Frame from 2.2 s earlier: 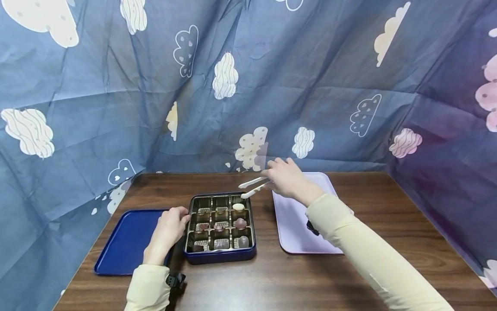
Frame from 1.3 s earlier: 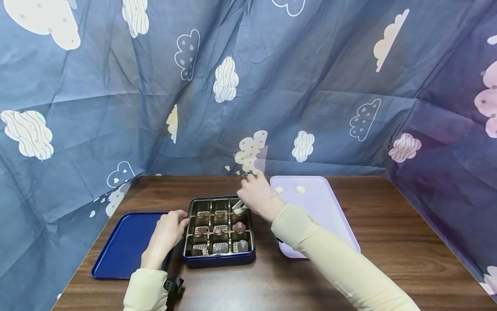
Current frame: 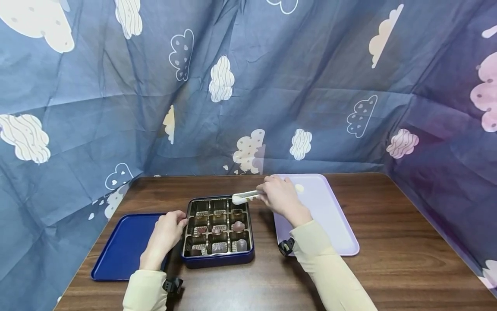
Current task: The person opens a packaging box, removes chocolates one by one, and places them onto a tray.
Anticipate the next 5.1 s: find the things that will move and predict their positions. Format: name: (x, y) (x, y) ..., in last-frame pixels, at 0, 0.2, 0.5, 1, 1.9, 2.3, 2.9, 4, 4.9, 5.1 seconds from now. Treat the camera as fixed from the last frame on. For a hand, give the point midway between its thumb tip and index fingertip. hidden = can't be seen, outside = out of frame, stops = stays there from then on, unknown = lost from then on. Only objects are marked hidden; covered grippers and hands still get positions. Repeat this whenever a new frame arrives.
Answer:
white tongs: (251, 195) (256, 193) (279, 188) (325, 187) (331, 193) (334, 193) (338, 192) (326, 176) (245, 190) (226, 202)
white oval chocolate: (237, 199) (241, 195) (262, 186) (308, 181) (315, 188) stops
right hand: (265, 196) (271, 193) (294, 189) (339, 189) (345, 196) (346, 195) (353, 194) (340, 178) (260, 192) (241, 200)

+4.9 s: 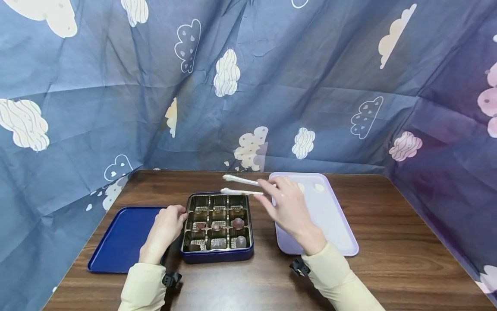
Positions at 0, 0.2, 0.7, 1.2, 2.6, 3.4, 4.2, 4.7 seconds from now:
white tongs: (248, 187) (228, 199) (210, 213) (208, 214) (205, 215) (249, 181) (310, 201) (301, 202)
brown diamond-shaped chocolate: (198, 226) (198, 226) (198, 226) (198, 226) (196, 222) (233, 181) (295, 200) (287, 205)
right hand: (263, 190) (244, 198) (226, 209) (224, 210) (221, 206) (264, 180) (324, 204) (315, 205)

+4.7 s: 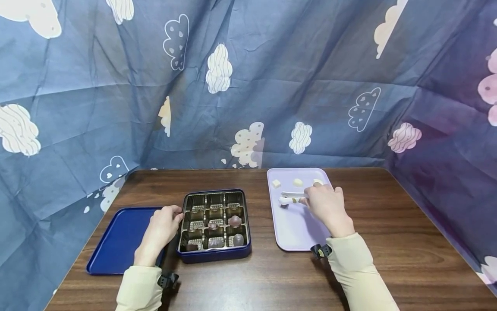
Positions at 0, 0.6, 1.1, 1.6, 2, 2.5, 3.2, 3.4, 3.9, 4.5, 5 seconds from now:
white tongs: (298, 198) (300, 200) (297, 200) (299, 204) (300, 203) (295, 202) (287, 200) (293, 199) (296, 198) stops
right hand: (313, 201) (315, 203) (311, 202) (314, 207) (318, 199) (300, 188) (301, 194) (308, 200) (308, 197) (309, 197) (313, 199)

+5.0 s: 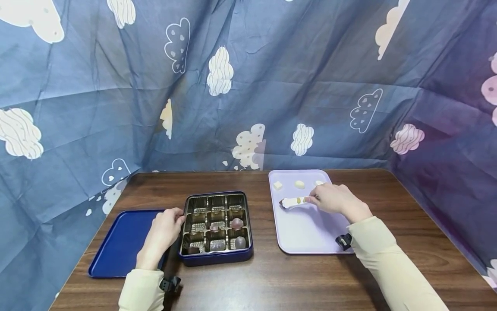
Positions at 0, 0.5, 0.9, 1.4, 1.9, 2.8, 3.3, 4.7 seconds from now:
white tongs: (301, 200) (297, 197) (301, 192) (266, 190) (234, 205) (223, 215) (224, 212) (316, 197)
brown square chocolate: (215, 227) (215, 227) (215, 227) (215, 227) (215, 227) (214, 224) (213, 220) (295, 192)
right hand: (315, 201) (313, 197) (317, 194) (279, 189) (249, 202) (238, 212) (241, 209) (332, 199)

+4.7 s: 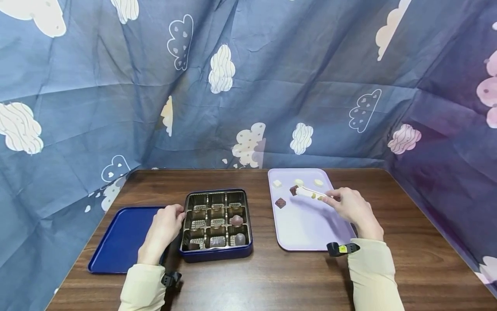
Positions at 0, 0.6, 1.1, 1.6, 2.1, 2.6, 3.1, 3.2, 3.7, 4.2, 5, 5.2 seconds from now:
white tongs: (315, 195) (322, 205) (324, 205) (327, 195) (304, 185) (271, 192) (253, 204) (252, 205) (244, 210) (239, 216) (243, 211) (247, 206)
brown square chocolate: (294, 190) (300, 200) stops
brown rounded chocolate: (236, 220) (236, 220) (236, 220) (236, 220) (236, 220) (236, 220) (236, 220) (236, 220) (236, 220) (234, 221) (233, 216) (236, 209)
right hand: (331, 197) (338, 208) (341, 207) (340, 196) (320, 188) (288, 193) (269, 201) (268, 202) (262, 199) (256, 207) (263, 205) (267, 202)

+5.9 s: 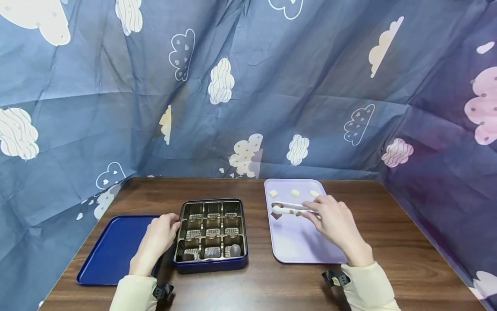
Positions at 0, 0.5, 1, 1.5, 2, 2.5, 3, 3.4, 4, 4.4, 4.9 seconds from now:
white tongs: (294, 210) (331, 214) (334, 216) (337, 216) (339, 212) (334, 203) (331, 199) (310, 196) (269, 209) (237, 230) (209, 243)
brown rounded chocolate: (276, 206) (316, 210) (318, 213) stops
right hand: (312, 209) (347, 217) (350, 220) (353, 220) (355, 215) (353, 208) (346, 202) (325, 199) (281, 210) (251, 228) (226, 240)

